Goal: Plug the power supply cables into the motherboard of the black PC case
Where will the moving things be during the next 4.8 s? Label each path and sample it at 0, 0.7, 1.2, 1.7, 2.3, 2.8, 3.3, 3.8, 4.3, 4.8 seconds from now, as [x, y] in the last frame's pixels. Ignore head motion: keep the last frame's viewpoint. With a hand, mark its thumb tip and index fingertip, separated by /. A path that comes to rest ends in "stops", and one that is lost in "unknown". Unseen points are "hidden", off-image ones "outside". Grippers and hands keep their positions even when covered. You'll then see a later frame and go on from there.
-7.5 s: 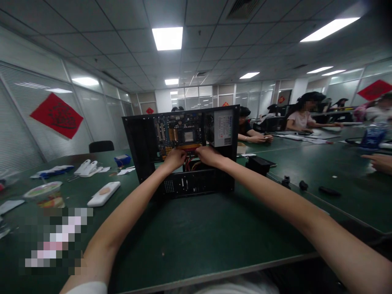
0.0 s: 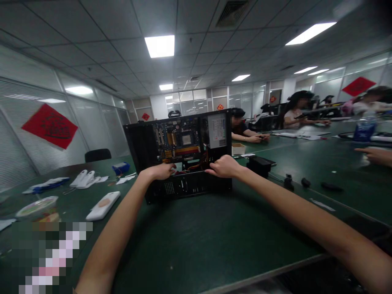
multicolored power supply cable bundle: [190, 167] [183, 162] [185, 158] [191, 160] [192, 153] [190, 152] [190, 160] [191, 162] stops
left hand: [174, 171]/[176, 170] [182, 162]/[181, 157] [183, 158]/[186, 149] [185, 160]/[189, 144] [183, 149]/[183, 142] [182, 147]/[184, 142] [182, 156]/[183, 153] [184, 160]/[188, 159] stops
right hand: [205, 169]/[213, 169] [179, 160]/[180, 160] [180, 157]/[185, 159] [181, 152]/[184, 153] [184, 142]/[185, 136] [191, 138]/[184, 135] [194, 153]/[190, 153] [198, 162]/[197, 161] stops

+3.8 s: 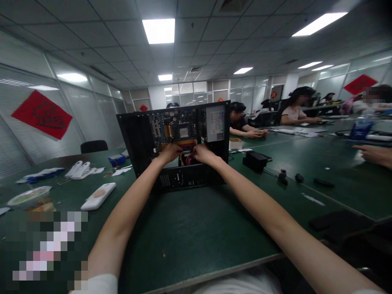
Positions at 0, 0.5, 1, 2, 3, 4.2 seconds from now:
left hand: [181, 153]/[185, 153] [181, 154]/[184, 154] [181, 154]/[183, 154] [181, 154]/[183, 155] [181, 153]/[183, 155] [183, 167]/[179, 176]
right hand: [195, 155]/[194, 154] [194, 157]/[193, 156] [195, 157]/[193, 156] [187, 153]/[186, 151] [192, 151]/[190, 153] [218, 179]/[217, 171]

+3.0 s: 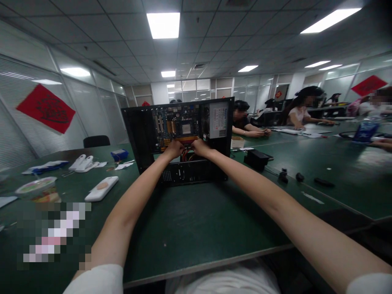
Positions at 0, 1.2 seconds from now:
multicolored power supply cable bundle: [187, 152] [191, 160]
left hand: [183, 150]/[185, 152] [184, 163]/[179, 172]
right hand: [193, 148]/[191, 150] [219, 176]/[217, 168]

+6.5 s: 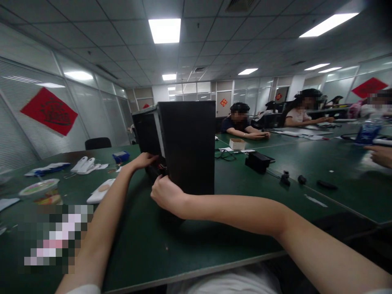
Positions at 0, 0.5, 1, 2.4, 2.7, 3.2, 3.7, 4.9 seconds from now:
black open PC case: [178, 155] [183, 145] stops
multicolored power supply cable bundle: [161, 169] [161, 169] [161, 169] [190, 147] [193, 148] [196, 149] [194, 155] [194, 153]
left hand: [161, 157]/[155, 165] [175, 163]/[169, 166] [176, 169]/[177, 168] [184, 152]/[190, 139] [189, 152]/[196, 132] [191, 152]/[195, 134] [189, 158]/[194, 143] [188, 147]/[193, 146]
right hand: [156, 193]/[159, 189] [203, 166]/[208, 166] [212, 162]/[218, 162] [187, 141]/[196, 150] [185, 139]/[189, 148] [184, 138]/[191, 147] [193, 149]/[187, 150] [198, 146]/[193, 145]

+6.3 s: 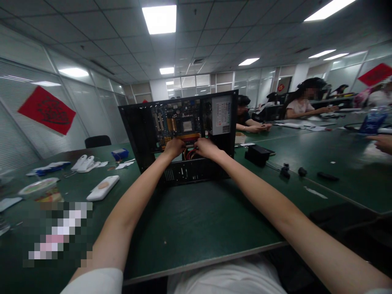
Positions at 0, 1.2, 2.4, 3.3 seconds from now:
left hand: [184, 149]/[185, 148] [185, 147]/[186, 148] [185, 147]/[186, 148] [198, 157]/[192, 162]
right hand: [196, 151]/[195, 149] [191, 148]/[191, 146] [197, 146]/[194, 147] [226, 161]/[220, 158]

